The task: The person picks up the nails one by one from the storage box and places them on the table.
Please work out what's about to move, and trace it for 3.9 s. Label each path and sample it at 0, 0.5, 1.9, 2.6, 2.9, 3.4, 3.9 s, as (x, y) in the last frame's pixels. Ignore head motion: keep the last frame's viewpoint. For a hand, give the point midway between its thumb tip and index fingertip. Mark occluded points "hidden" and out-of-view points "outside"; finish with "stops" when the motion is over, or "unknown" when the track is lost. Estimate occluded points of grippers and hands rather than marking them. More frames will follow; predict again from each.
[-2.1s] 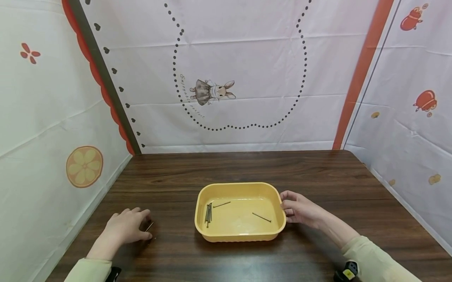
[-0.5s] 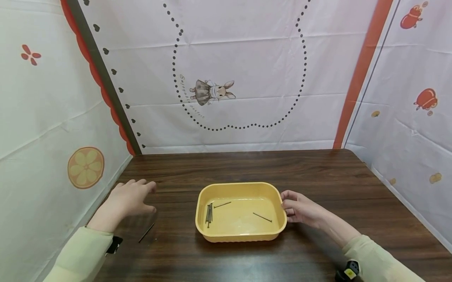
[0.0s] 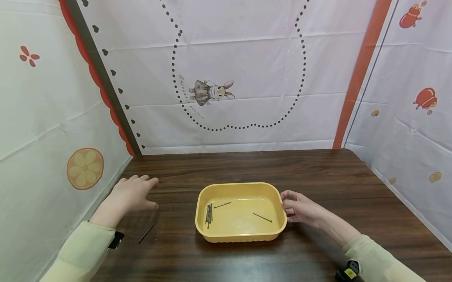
left hand: (154, 199) (156, 192) (172, 171) (187, 164) (194, 164) (210, 164) (228, 168)

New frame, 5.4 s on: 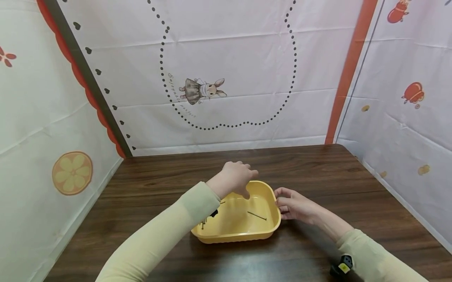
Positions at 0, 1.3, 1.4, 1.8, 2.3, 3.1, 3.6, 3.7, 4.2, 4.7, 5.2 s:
dark metal nail: (257, 215) (257, 215) (257, 215) (257, 215) (257, 215) (257, 215) (259, 216) (260, 217) (260, 218) (258, 217) (255, 202)
left hand: (250, 188) (257, 210) (257, 210) (259, 212) (258, 214) (261, 216) (262, 219) (262, 219) (260, 220) (256, 220) (250, 204)

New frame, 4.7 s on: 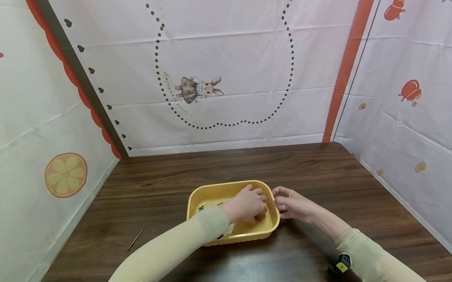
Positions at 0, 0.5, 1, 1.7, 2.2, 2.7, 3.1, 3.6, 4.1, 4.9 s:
dark metal nail: (256, 217) (254, 202) (254, 191) (245, 186) (236, 183) (216, 186) (201, 187) (185, 198) (170, 209) (158, 224)
left hand: (255, 220) (248, 204) (249, 192) (242, 185) (232, 177) (214, 179) (197, 185) (180, 198) (169, 210) (153, 226)

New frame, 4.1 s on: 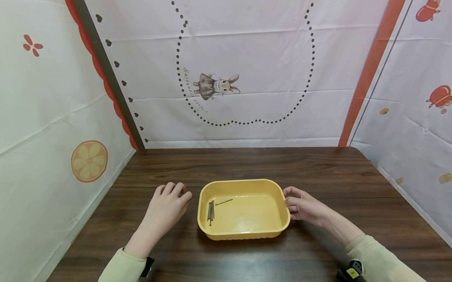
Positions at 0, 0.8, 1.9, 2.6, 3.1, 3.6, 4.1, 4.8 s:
dark metal nail: (184, 201) (171, 214) (155, 219) (154, 222) (155, 226) (154, 227) stops
left hand: (183, 202) (167, 215) (151, 221) (149, 229) (149, 230) (149, 231) (150, 234) (147, 221)

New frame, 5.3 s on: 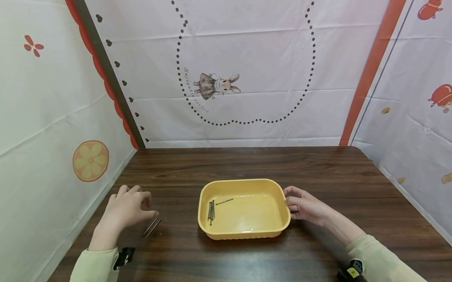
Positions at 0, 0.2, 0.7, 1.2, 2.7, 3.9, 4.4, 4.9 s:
left hand: (150, 214) (153, 210) (164, 199) (174, 186) (188, 179) (196, 191) (198, 196) (199, 197)

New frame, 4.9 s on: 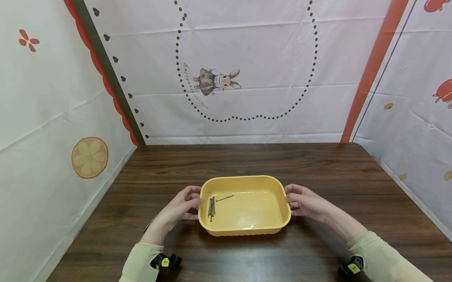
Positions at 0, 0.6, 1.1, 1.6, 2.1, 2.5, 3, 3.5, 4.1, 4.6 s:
right hand: (282, 198) (282, 198) (282, 199) (283, 201) (285, 199) (291, 198) (300, 188) (305, 180) (296, 173) (288, 171)

